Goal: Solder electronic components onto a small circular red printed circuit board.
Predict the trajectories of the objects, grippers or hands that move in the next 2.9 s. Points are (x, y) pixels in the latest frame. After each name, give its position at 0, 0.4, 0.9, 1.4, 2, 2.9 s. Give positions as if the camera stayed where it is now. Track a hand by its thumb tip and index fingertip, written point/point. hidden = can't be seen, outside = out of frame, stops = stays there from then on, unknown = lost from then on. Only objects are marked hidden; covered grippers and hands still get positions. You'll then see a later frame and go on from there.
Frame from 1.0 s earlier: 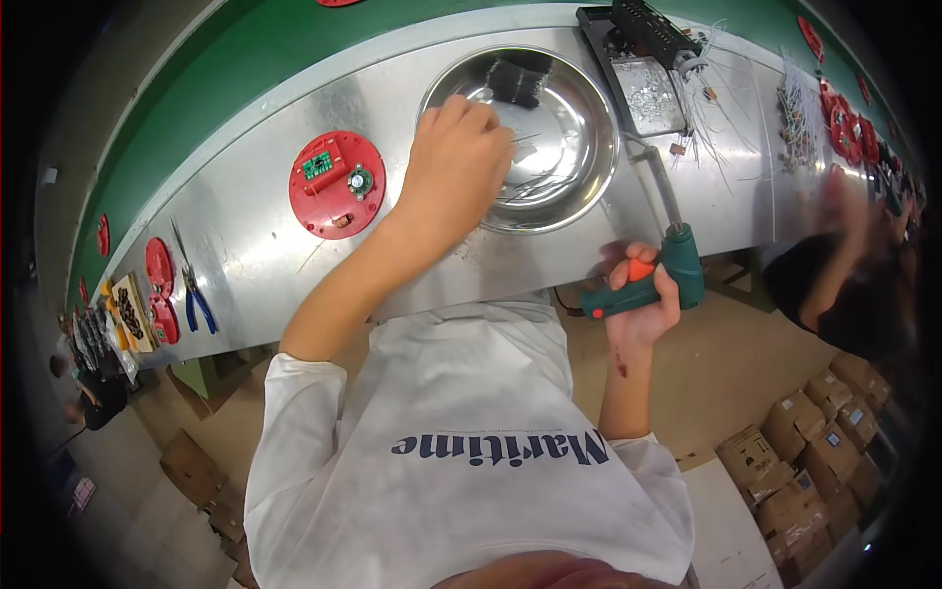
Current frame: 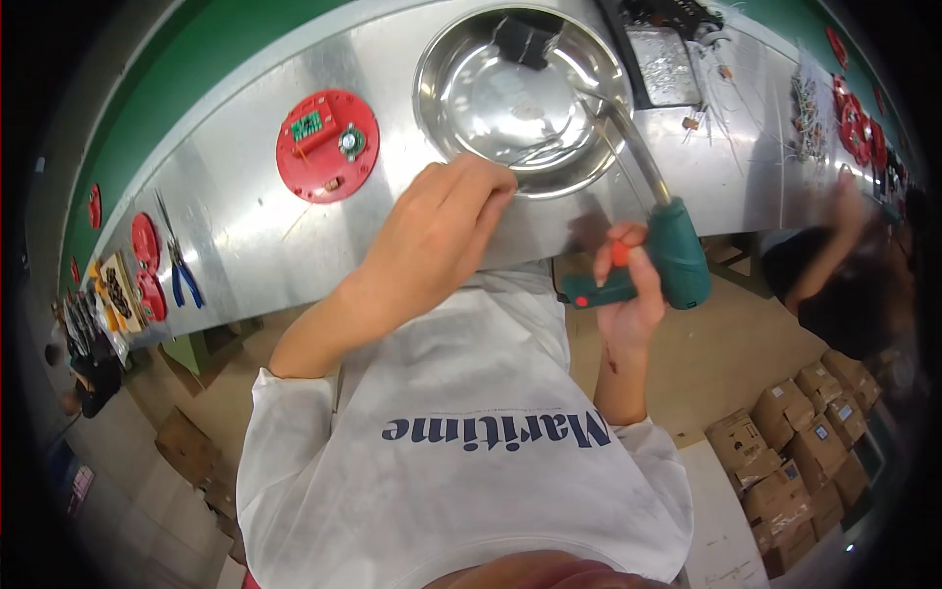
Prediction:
green soldering gun: (674, 250) (572, 200) (553, 187) (534, 188) (442, 204) (441, 184)
round red board with green circuits: (327, 146) (327, 146) (327, 146) (325, 165) (345, 232) (345, 232)
thin component wire: hidden hidden hidden (358, 223) (398, 291) (403, 276)
left hand: (492, 195)/(504, 179) (455, 254)/(455, 244) (414, 257)/(398, 240) (342, 188)/(349, 180) (395, 275)/(395, 259) (400, 267)/(397, 259)
right hand: (633, 252)/(629, 230) (504, 233)/(522, 188) (487, 229)/(508, 174) (473, 241)/(487, 184) (398, 257)/(402, 216) (413, 236)/(412, 205)

